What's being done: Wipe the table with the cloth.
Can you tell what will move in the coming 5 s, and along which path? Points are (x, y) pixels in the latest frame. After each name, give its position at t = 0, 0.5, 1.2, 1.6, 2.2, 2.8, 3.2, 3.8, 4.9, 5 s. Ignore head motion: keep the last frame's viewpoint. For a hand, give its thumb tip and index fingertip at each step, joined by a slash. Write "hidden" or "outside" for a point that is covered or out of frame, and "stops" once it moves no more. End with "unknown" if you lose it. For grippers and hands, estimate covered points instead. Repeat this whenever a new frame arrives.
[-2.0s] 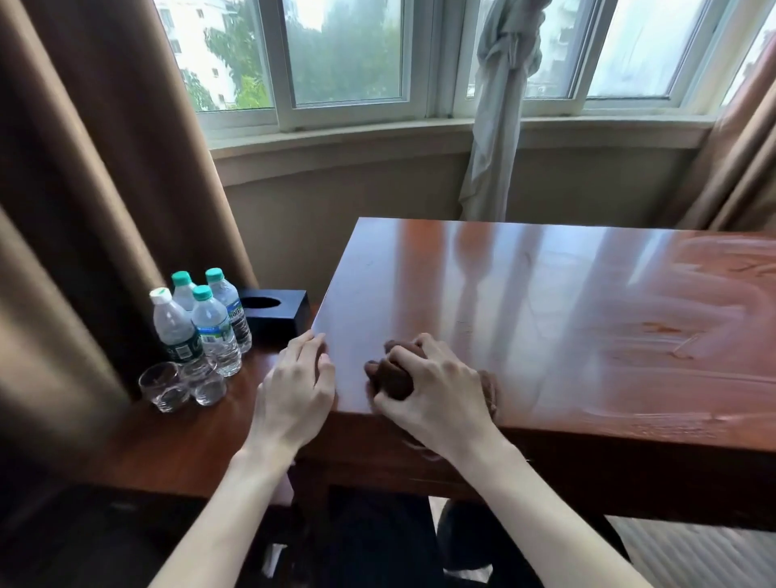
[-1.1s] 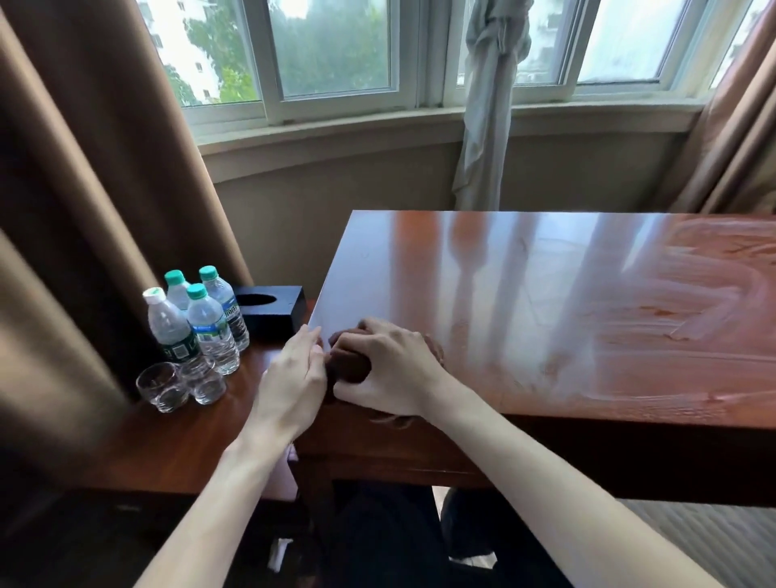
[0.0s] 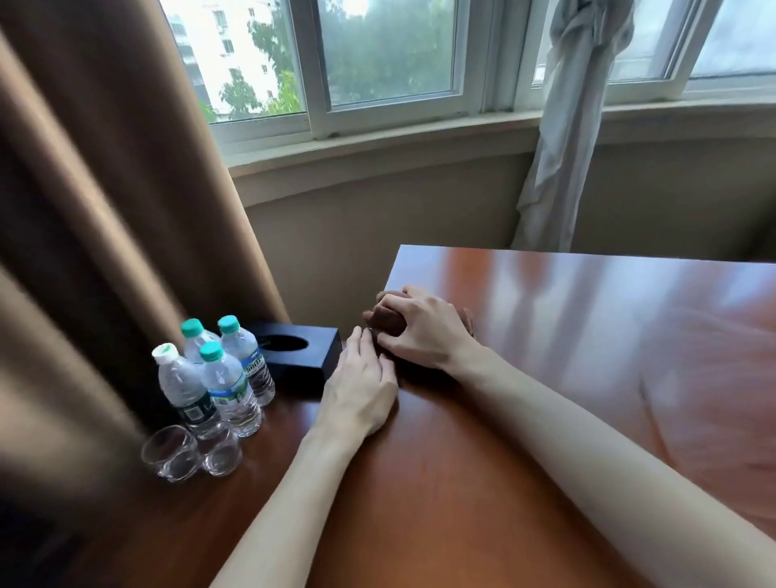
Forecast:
brown cloth: (410, 324) (458, 285) (356, 382) (420, 430) (408, 484) (462, 249) (460, 294) (488, 301) (421, 556) (445, 440)
left hand: (383, 351)/(368, 325) (395, 353)/(384, 328) (293, 373)/(305, 352) (254, 550)/(278, 506) (327, 421)/(320, 381) (404, 326)/(387, 296) (405, 327)/(389, 300) (400, 332)/(384, 309) (304, 521)/(316, 489) (291, 564)/(307, 524)
right hand: (377, 332)/(381, 318) (426, 287)/(437, 282) (325, 404)/(317, 385) (375, 453)/(372, 422) (371, 516)/(361, 470) (438, 250)/(441, 244) (430, 302)/(433, 292) (457, 306)/(462, 298) outside/(370, 531) (383, 445)/(403, 421)

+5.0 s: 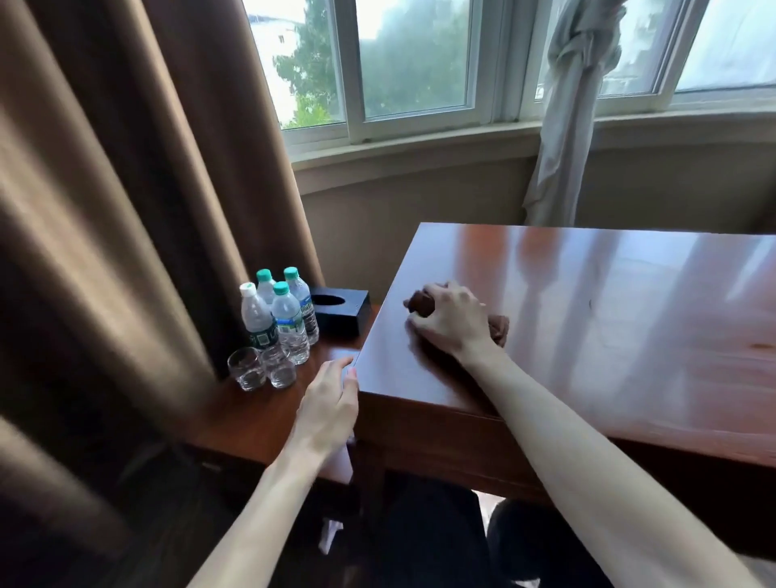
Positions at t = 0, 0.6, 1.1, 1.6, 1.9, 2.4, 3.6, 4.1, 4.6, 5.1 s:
brown cloth: (449, 315) (422, 317) (454, 243) (466, 236) (477, 308) (497, 235) (523, 232) (426, 259) (427, 326) (426, 333)
left hand: (355, 368)/(362, 358) (368, 311)/(368, 303) (420, 268)/(413, 259) (423, 271)/(415, 259) (423, 273)/(416, 268) (419, 271)/(411, 258) (420, 271)/(412, 258) (388, 263)/(383, 258) (355, 351)/(359, 340) (365, 344)/(370, 335)
right hand: (409, 315)/(422, 307) (400, 327)/(403, 312) (432, 246)/(436, 242) (445, 237)/(449, 233) (454, 321)/(452, 310) (473, 236)/(479, 233) (499, 232)/(505, 229) (405, 265)/(408, 261) (403, 341)/(404, 323) (392, 341)/(401, 329)

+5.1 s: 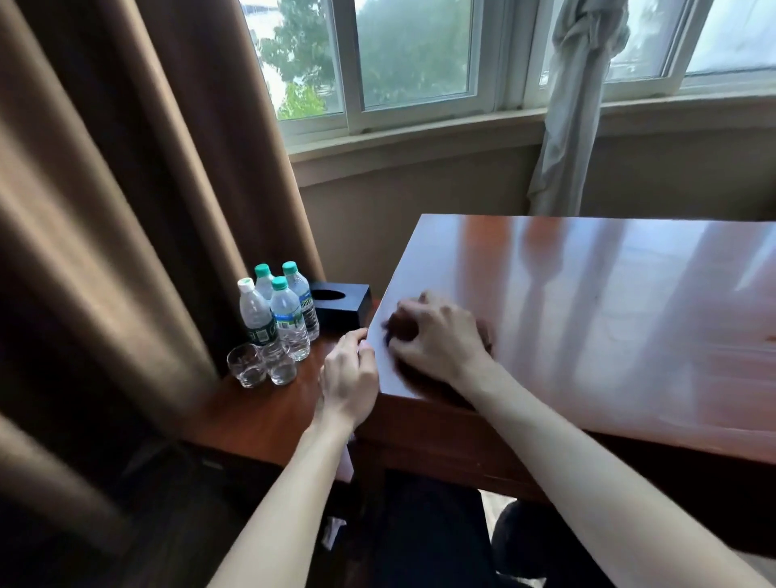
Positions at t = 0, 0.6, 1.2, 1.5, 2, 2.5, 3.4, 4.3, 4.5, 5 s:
brown cloth: (427, 331) (488, 333) (460, 339) (463, 352) (484, 333) (517, 257) (520, 283) (446, 217) (433, 248) (439, 326)
left hand: (363, 343)/(370, 333) (395, 355)/(398, 332) (404, 356)/(402, 332) (404, 357)/(403, 334) (405, 350)/(403, 331) (449, 264)/(442, 253) (453, 266)/(444, 254) (443, 249)/(446, 249) (400, 259)/(412, 255) (349, 351)/(351, 338)
right hand: (391, 339)/(401, 327) (445, 334)/(456, 323) (424, 346)/(427, 327) (430, 361)/(431, 339) (440, 333)/(452, 320) (489, 256)/(498, 253) (497, 293)/(494, 282) (424, 222)/(427, 218) (410, 254)/(412, 246) (401, 329)/(411, 317)

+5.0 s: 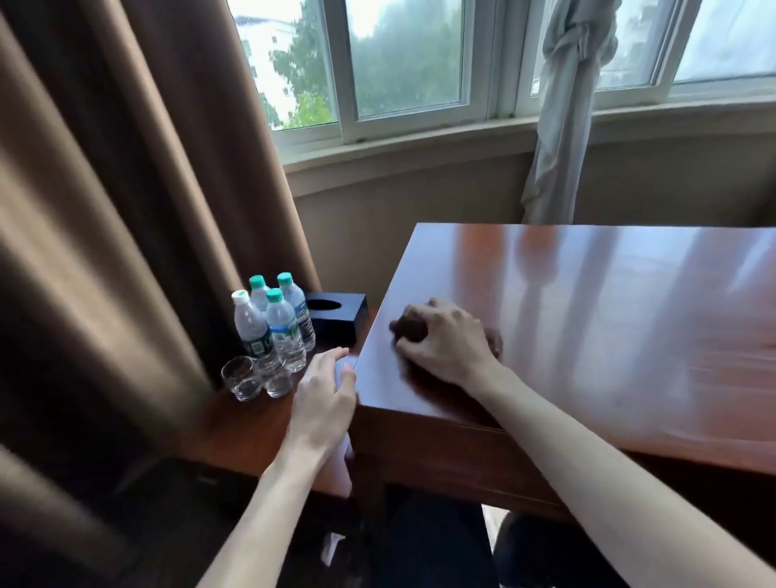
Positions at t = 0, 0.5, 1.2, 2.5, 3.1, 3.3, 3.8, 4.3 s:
brown cloth: (436, 336) (492, 355) (454, 385) (535, 324) (536, 222) (534, 231) (551, 283) (566, 224)
left hand: (346, 363)/(347, 348) (359, 361)/(364, 343) (392, 364)/(395, 347) (445, 327)/(438, 306) (468, 267)/(460, 252) stops
right hand: (399, 339)/(408, 327) (450, 359)/(458, 343) (417, 391)/(423, 371) (491, 317)/(501, 309) (512, 223)/(517, 221) (510, 234)/(516, 231) (525, 287)/(525, 280) (538, 225)/(546, 225)

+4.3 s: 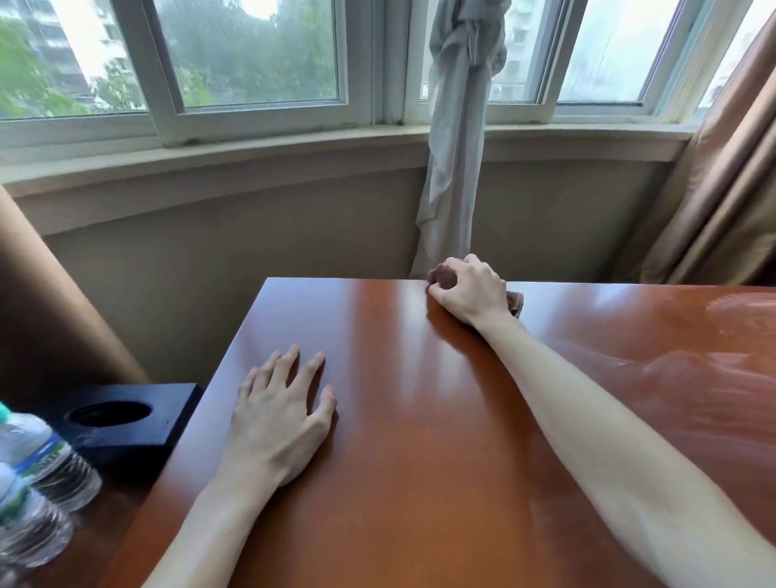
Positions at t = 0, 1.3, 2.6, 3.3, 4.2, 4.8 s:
brown cloth: (467, 289) (483, 363) (469, 464) (423, 315) (284, 482) (203, 516)
left hand: (327, 387)/(319, 349) (323, 384)/(320, 356) (374, 401)/(365, 361) (376, 397)/(368, 359) (185, 513)/(182, 461) outside
right hand: (432, 290)/(443, 287) (440, 358)/(453, 351) (426, 483)/(425, 451) (390, 324)/(394, 313) (237, 525)/(230, 474) (153, 562)/(157, 514)

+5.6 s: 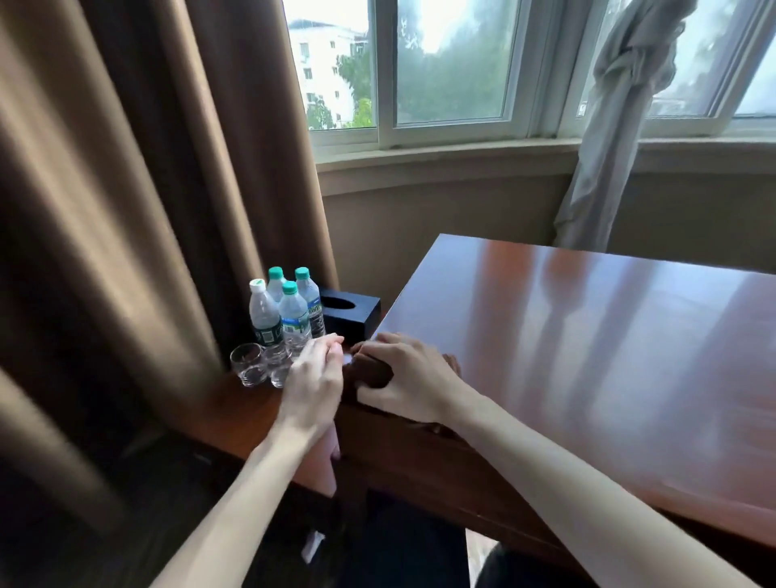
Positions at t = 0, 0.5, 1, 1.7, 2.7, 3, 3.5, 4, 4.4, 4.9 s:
brown cloth: (392, 373) (644, 408) (561, 406) (517, 422) (659, 430) (651, 391) (628, 268) (615, 304) (622, 295) (595, 254)
left hand: (334, 344)/(345, 337) (486, 393)/(486, 372) (478, 442)/(480, 390) (425, 440)/(417, 382) (570, 409)/(555, 382) (561, 369)/(549, 346) (547, 293)/(541, 277) (549, 299)/(541, 282) (549, 296)/(541, 281) (536, 272)/(529, 263)
right hand: (361, 393)/(356, 372) (588, 393)/(598, 379) (509, 393)/(521, 381) (468, 422)/(479, 404) (600, 409)/(613, 392) (585, 367)/(600, 360) (594, 262)/(605, 261) (582, 304)/(587, 298) (590, 285)/(595, 283) (565, 249)/(572, 248)

